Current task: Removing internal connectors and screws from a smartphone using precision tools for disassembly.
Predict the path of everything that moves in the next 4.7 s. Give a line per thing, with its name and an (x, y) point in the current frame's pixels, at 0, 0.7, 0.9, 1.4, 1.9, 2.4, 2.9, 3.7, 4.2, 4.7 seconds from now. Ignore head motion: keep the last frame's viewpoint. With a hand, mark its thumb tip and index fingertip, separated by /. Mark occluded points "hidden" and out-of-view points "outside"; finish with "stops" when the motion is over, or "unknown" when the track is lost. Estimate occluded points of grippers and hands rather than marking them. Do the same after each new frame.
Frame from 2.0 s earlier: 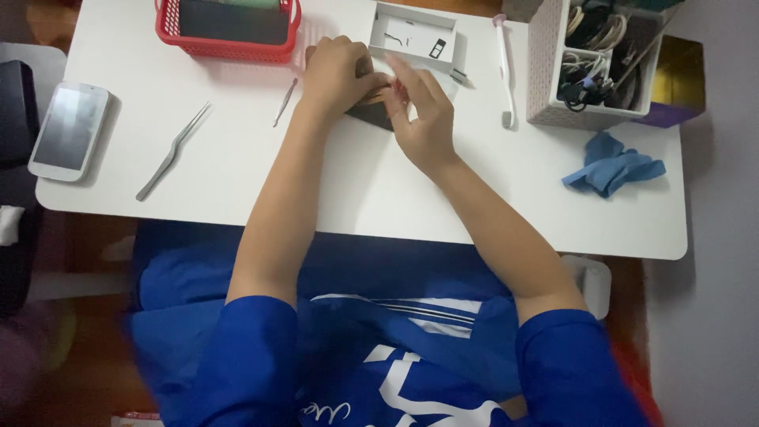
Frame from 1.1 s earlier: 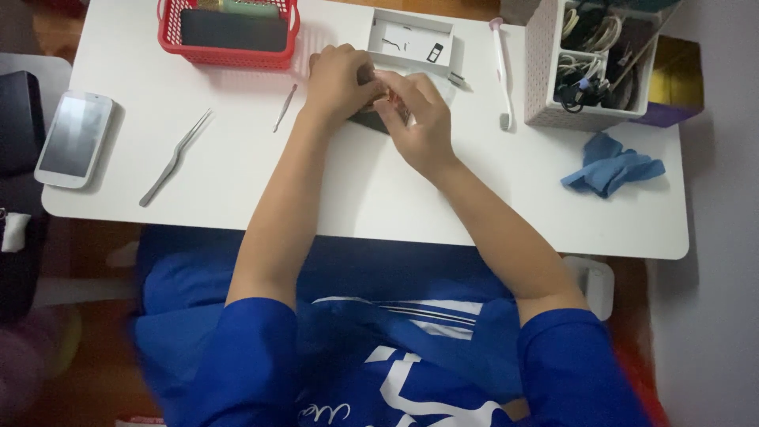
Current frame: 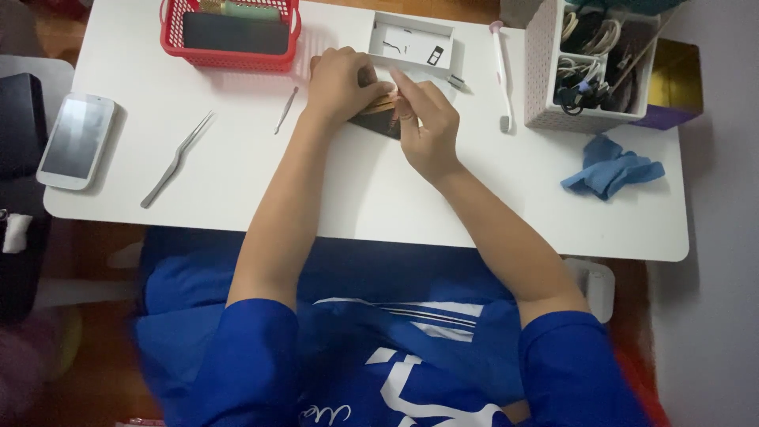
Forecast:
red precision screwdriver: hidden (405, 103) (399, 109) (397, 103) (398, 104) (398, 106) (401, 100) (406, 94) (404, 97) (412, 87)
right hand: (401, 96)/(394, 74) (392, 98)/(394, 72) (397, 96)/(396, 74) (401, 94)/(394, 74) (402, 95)/(394, 74) (401, 96)/(394, 72) (408, 94)/(399, 61) (399, 89)/(399, 58) (391, 94)/(391, 67) (401, 89)/(404, 56)

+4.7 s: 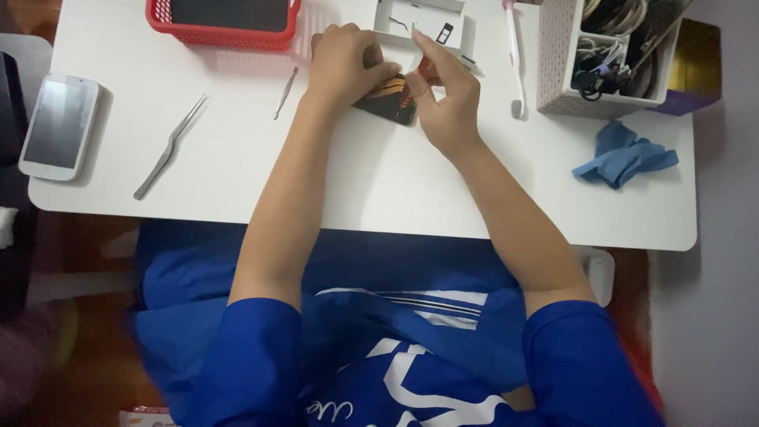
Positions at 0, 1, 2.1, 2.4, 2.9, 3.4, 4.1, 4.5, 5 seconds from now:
red precision screwdriver: (423, 70) (439, 59) (450, 58) (528, 24) (468, 69) (455, 70) (456, 71) (465, 76) (461, 84)
left hand: (396, 66)/(373, 68) (397, 67)/(373, 65) (397, 65)/(374, 68) (396, 63)/(375, 71) (364, 38)/(353, 58) (261, 148)/(234, 121) (178, 175)/(166, 167) (70, 201)/(64, 197) (342, 170)/(332, 153)
right hand: (411, 72)/(417, 36) (429, 60)/(438, 25) (444, 58)/(451, 18) (522, 29)/outside (446, 79)/(456, 52) (433, 81)/(443, 53) (438, 82)/(445, 60) (448, 86)/(454, 63) (450, 91)/(449, 68)

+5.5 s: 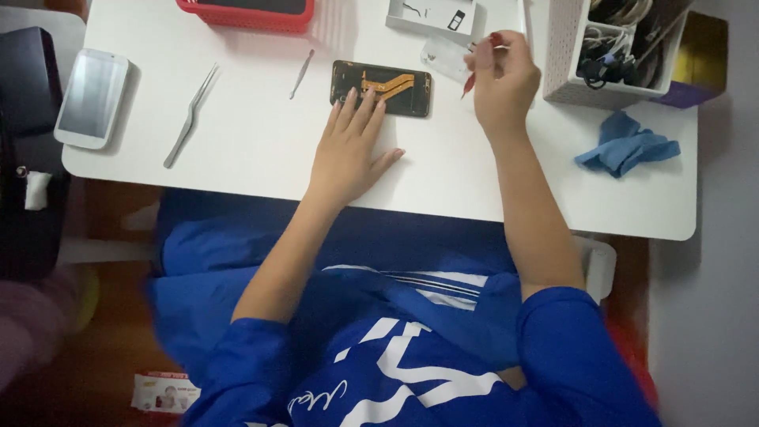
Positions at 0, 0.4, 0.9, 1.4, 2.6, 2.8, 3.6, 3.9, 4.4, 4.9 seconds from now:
red precision screwdriver: (479, 66) (453, 93) (502, 48) (469, 64) (428, 112) (443, 78) (444, 88) (443, 89) (446, 86) (429, 81)
small silver metal block (magnet): (472, 47) (472, 47) (480, 54) hidden (413, 117) (411, 166) stops
left hand: (400, 151)/(381, 101) (398, 150)/(385, 110) (391, 149)/(380, 109) (392, 145)/(381, 105) (392, 148)/(379, 109) (394, 145)/(386, 112) (427, 170)/(423, 144) stops
right hand: (484, 41)/(486, 42) (458, 74)/(455, 79) (489, 57)/(493, 34) (458, 73)/(458, 66) (415, 114)/(415, 120) (433, 78)/(426, 87) (437, 76)/(434, 91) (432, 77)/(435, 95) (426, 84)/(426, 87) (417, 79)/(419, 53)

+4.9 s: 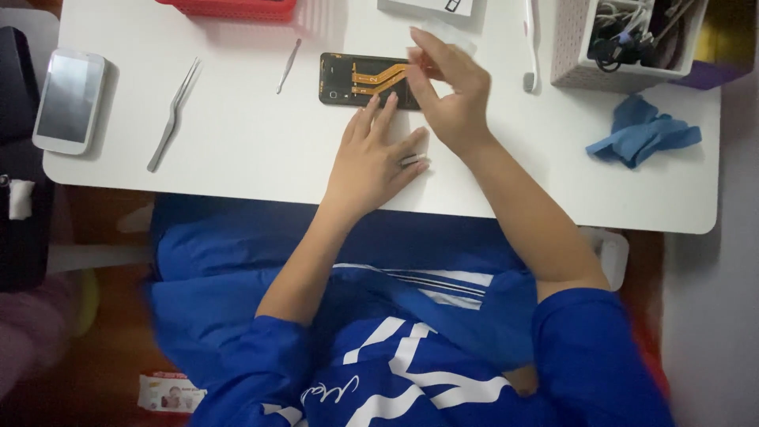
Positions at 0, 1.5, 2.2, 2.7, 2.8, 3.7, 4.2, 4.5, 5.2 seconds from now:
red precision screwdriver: (426, 66) (421, 88) (421, 84) (419, 84) (417, 76) (461, 55) (464, 52) (462, 53) (456, 58)
small silver metal block (magnet): (409, 160) (409, 160) (409, 160) (409, 160) (409, 160) (418, 120) (409, 100) stops
left hand: (426, 164)/(422, 134) (425, 162)/(420, 137) (426, 162)/(421, 135) (425, 164)/(422, 138) (425, 163)/(422, 138) (409, 124)/(418, 111) (400, 118)/(416, 109) (404, 124)/(406, 115) (394, 103)/(399, 93)
right hand: (412, 65)/(414, 36) (409, 80)/(411, 64) (399, 84)/(410, 58) (416, 79)/(411, 52) (428, 72)/(417, 40) (470, 37)/(480, 0) (472, 32)/outside (472, 34)/outside (467, 37)/(473, 6)

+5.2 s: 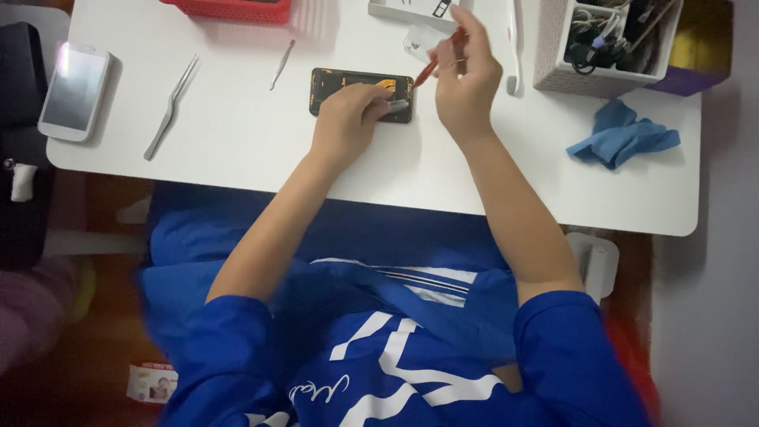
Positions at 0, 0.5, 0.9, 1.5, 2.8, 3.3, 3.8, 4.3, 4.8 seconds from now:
red precision screwdriver: (438, 62) (413, 74) (413, 75) (412, 77) (447, 58) (427, 71) (432, 65) (431, 64) (422, 71)
small silver metal block (magnet): (397, 106) (401, 112) (396, 118) (398, 119) (370, 76) (375, 8) (363, 47) (361, 43) (361, 40)
left hand: (382, 104)/(387, 94) (397, 126)/(394, 119) (385, 116)/(397, 119) (384, 120)/(390, 118) (355, 82)/(362, 78) (363, 12)/outside (391, 79)/(369, 56) (391, 70)/(365, 51) (391, 71)/(367, 48)
right hand: (447, 41)/(453, 13) (420, 59)/(412, 45) (419, 59)/(411, 42) (418, 58)/(412, 39) (457, 36)/(459, 9) (433, 57)/(429, 35) (441, 52)/(435, 26) (439, 52)/(438, 34) (428, 59)/(424, 41)

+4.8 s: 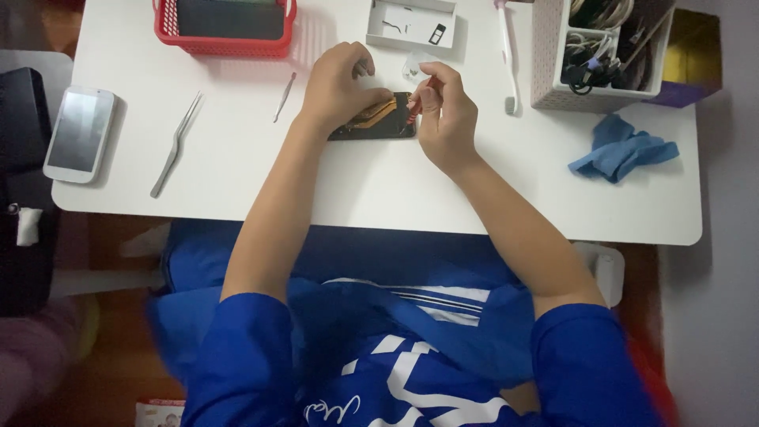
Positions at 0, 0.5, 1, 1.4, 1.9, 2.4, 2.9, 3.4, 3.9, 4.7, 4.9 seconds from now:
red precision screwdriver: (422, 97) (420, 100) (423, 96) (423, 105) (409, 122) (405, 123) (402, 129) (402, 135) (404, 131) (405, 131) (405, 119)
right hand: (427, 86)/(422, 69) (427, 86)/(422, 69) (427, 86)/(423, 69) (427, 86)/(419, 72) (401, 131)/(406, 128) (408, 127)/(408, 129) (403, 132)/(405, 130) (401, 135)/(401, 137) (406, 131)/(402, 133) (406, 131)/(405, 132) (409, 126)/(410, 123)

